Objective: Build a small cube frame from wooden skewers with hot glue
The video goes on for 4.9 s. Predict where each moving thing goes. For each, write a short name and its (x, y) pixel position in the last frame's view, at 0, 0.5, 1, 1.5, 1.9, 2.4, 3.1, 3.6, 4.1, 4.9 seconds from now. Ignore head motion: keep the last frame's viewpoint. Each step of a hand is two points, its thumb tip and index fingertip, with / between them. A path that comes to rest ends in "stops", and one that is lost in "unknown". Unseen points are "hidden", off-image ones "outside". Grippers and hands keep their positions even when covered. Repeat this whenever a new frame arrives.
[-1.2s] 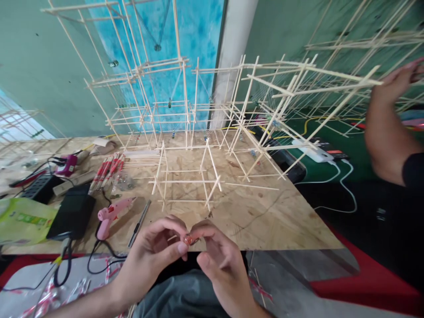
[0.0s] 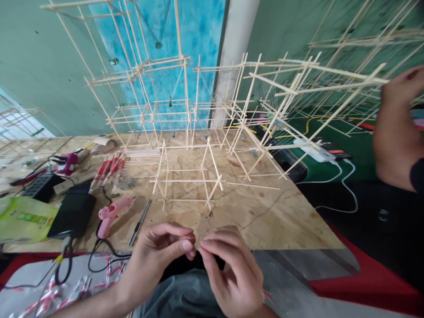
red bead on thin thread: (191, 239) (193, 238) (194, 242) (196, 246) (198, 237) (197, 234) (196, 232) (203, 226) (199, 234) (196, 247)
left hand: (192, 244)/(190, 235) (192, 241)/(193, 232) (192, 244)/(194, 236) (195, 243)/(194, 244) (191, 236)/(197, 236) (198, 240)/(193, 235) (194, 237)/(190, 242) (188, 261)/(190, 260) (182, 253)/(183, 248) (191, 251)/(192, 241)
right hand: (205, 245)/(198, 242) (203, 242)/(196, 238) (201, 243)/(195, 241) (198, 246)/(199, 245) (199, 241)/(201, 240) (201, 238)/(201, 236) (198, 235)/(200, 236) (205, 229)/(207, 230) (203, 240)/(203, 239) (201, 251)/(198, 248)

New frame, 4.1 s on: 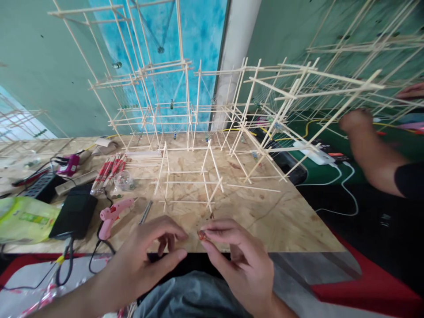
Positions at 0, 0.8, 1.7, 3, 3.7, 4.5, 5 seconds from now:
red bead on thin thread: (201, 235) (199, 248) (197, 251) (194, 249) (196, 244) (197, 240) (208, 216)
left hand: (184, 254)/(185, 249) (193, 252)/(195, 242) (202, 278)/(199, 248) (196, 258)/(192, 246) (195, 240)/(191, 243) (189, 231)/(192, 234) (198, 234)/(194, 245)
right hand: (205, 241)/(206, 240) (203, 252)/(201, 249) (204, 255)/(201, 250) (201, 254)/(195, 249) (199, 251)/(193, 247) (199, 243)/(196, 230) (211, 217)/(208, 213)

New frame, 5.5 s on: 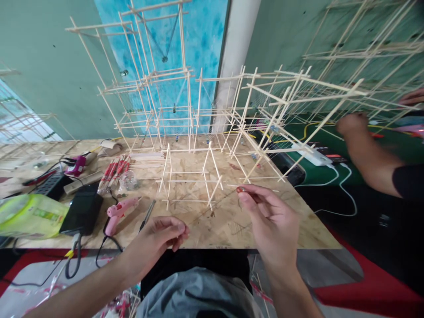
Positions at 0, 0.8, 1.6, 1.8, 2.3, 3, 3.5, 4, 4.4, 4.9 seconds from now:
red bead on thin thread: (240, 190) (206, 214) (198, 215) (199, 221) (200, 223) (197, 171) (194, 174) (192, 176) (191, 174) (191, 171)
left hand: (189, 225)/(186, 236) (179, 212)/(183, 216) (190, 174)/(189, 179) (186, 158)/(186, 164) (181, 148)/(182, 155) (167, 160)/(165, 165) (164, 167)/(162, 171) (163, 174)/(162, 178) (166, 177)/(168, 177) (162, 174)/(162, 174)
right hand: (238, 192)/(239, 188) (207, 216)/(207, 213) (193, 218)/(195, 219) (197, 225)/(197, 226) (199, 231)/(201, 235) (222, 168)/(222, 171) (224, 171)/(222, 174) (221, 180)/(219, 180) (218, 178)/(217, 176) (221, 172)/(220, 172)

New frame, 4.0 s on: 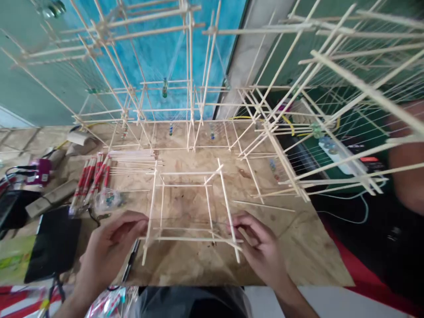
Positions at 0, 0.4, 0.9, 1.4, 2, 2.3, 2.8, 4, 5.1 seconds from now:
red bead on thin thread: (190, 222) (189, 215) (188, 214) (187, 213) (189, 212) (190, 209) stops
left hand: (146, 223)/(147, 223) (153, 222)/(155, 221) (145, 217)/(146, 218) (145, 217)/(146, 218) (150, 221)/(152, 223) (153, 220)/(155, 220) (156, 222)/(157, 224) (157, 219)/(158, 219) (157, 219)/(159, 218)
right hand: (231, 227)/(229, 228) (227, 225)/(227, 225) (233, 218)/(233, 220) (236, 218)/(235, 217) (228, 218)/(229, 219) (227, 216)/(228, 219) (225, 214)/(227, 217) (224, 215)/(225, 219) (224, 218)/(224, 219)

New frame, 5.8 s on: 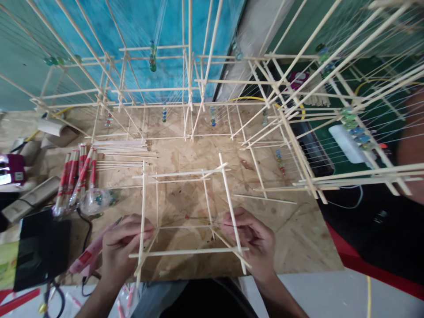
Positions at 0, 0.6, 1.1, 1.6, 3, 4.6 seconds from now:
pink hot glue gun: (87, 258) (87, 258) (87, 258) (87, 258) (87, 258) outside
left hand: (152, 231)/(154, 228) (152, 232)/(153, 228) (151, 230)/(153, 229) (146, 230)/(151, 235) (147, 228)/(151, 237) (154, 295)/(163, 271)

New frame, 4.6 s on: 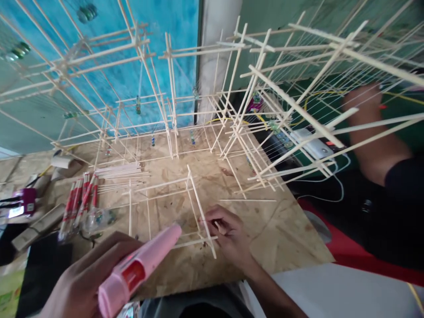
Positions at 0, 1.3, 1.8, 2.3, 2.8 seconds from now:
pink hot glue gun: (138, 269) (180, 224) (182, 223) (121, 248) (85, 263)
left hand: (141, 272)/(148, 254) (168, 236)/(159, 250) (169, 233)/(158, 251) unknown

